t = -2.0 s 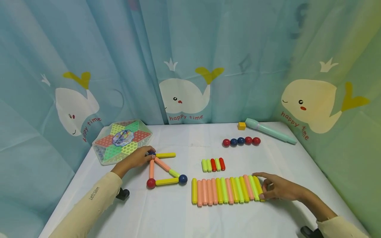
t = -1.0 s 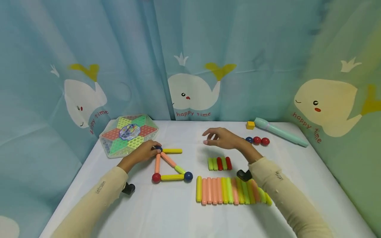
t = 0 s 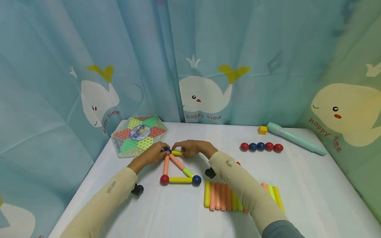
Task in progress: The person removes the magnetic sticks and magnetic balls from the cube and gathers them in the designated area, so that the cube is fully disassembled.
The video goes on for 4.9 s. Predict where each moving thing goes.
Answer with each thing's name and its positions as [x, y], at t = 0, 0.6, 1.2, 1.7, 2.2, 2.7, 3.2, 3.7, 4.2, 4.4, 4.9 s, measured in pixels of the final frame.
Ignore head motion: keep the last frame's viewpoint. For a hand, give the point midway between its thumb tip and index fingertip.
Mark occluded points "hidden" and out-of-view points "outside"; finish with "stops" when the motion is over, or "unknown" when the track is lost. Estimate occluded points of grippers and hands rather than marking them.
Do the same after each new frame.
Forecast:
long yellow magnetic stick: [177, 153] [203, 145] [284, 182] [293, 201] [289, 201] stops
right hand: [185, 154] [205, 143] [282, 174] [293, 192] [292, 190] [290, 192] [277, 185] [222, 180] [202, 182] stops

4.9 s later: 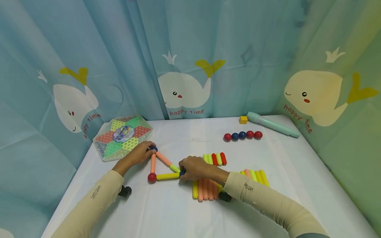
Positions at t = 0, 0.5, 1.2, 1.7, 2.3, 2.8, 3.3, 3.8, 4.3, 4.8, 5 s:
blue magnetic ball: [182, 173] [181, 171] [186, 162] [198, 153] [224, 145] [241, 145] [272, 138] [268, 136] stops
short green magnetic stick: [174, 168] [171, 175] [176, 167] [194, 165] [230, 154] [250, 148] hidden hidden hidden hidden [275, 146]
right hand: [188, 178] [184, 178] [188, 167] [199, 157] [226, 147] [244, 147] [276, 139] [273, 138] [273, 135] [280, 138] [275, 145]

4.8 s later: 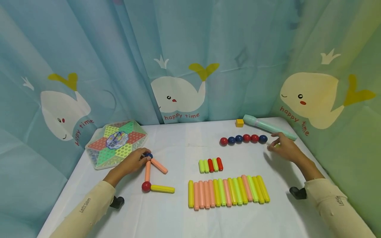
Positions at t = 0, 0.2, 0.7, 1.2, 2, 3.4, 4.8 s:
long yellow magnetic stick: [163, 189] [163, 189] [163, 189] [163, 189] [163, 189] [159, 188] [188, 172]
short green magnetic stick: hidden [272, 149] [237, 157] [234, 163] [225, 164] stops
right hand: [277, 141] [272, 148] [240, 161] [238, 164] [230, 167] [165, 188] [189, 168]

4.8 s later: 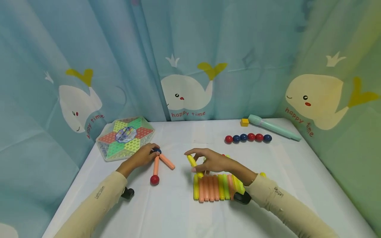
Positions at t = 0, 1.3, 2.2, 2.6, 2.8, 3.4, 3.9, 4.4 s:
long yellow magnetic stick: [195, 165] [275, 185] [272, 184] stops
right hand: [195, 163] [278, 183] [256, 158] [195, 149] [180, 153] [173, 156] [175, 157] [177, 158]

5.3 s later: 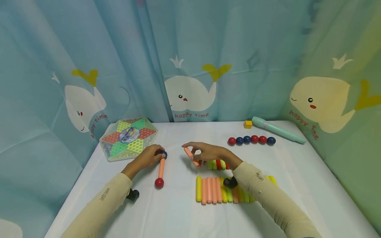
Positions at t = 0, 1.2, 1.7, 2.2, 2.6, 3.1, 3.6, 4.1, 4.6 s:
long pink magnetic stick: [192, 157] [277, 176] [287, 189] [284, 190] stops
blue magnetic ball: [164, 155] [163, 155] [163, 155] [164, 155] [164, 155] [164, 155] [164, 156] [168, 156] [182, 155]
long pink magnetic stick: [161, 169] [161, 169] [161, 169] [161, 169] [161, 169] [161, 169] [161, 169] [166, 169] [170, 163]
red magnetic ball: [159, 183] [159, 183] [159, 183] [159, 183] [159, 183] [159, 183] [159, 183] [163, 185] [159, 169]
left hand: [172, 154] [171, 155] [172, 154] [171, 154] [172, 154] [172, 154] [169, 155] [177, 174] [174, 167]
right hand: [194, 153] [281, 174] [289, 188] [288, 187] [285, 183] [285, 180] [263, 163] [223, 154] [196, 153]

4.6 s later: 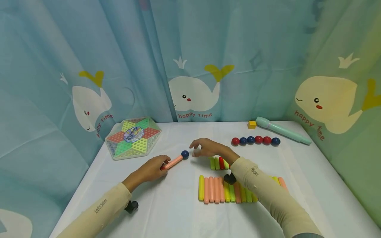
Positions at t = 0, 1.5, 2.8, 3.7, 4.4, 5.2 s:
blue magnetic ball: [185, 155] [194, 145] [285, 143] stops
long pink magnetic stick: [173, 163] [172, 160] [171, 162] [171, 163] [171, 163] [165, 173]
red magnetic ball: [162, 168] [159, 162] [157, 165] [157, 165] [157, 164] [161, 160]
left hand: [177, 166] [173, 162] [168, 166] [169, 166] [168, 166] [170, 159]
right hand: [199, 152] [198, 149] [290, 144] [292, 143] [295, 145] [287, 145]

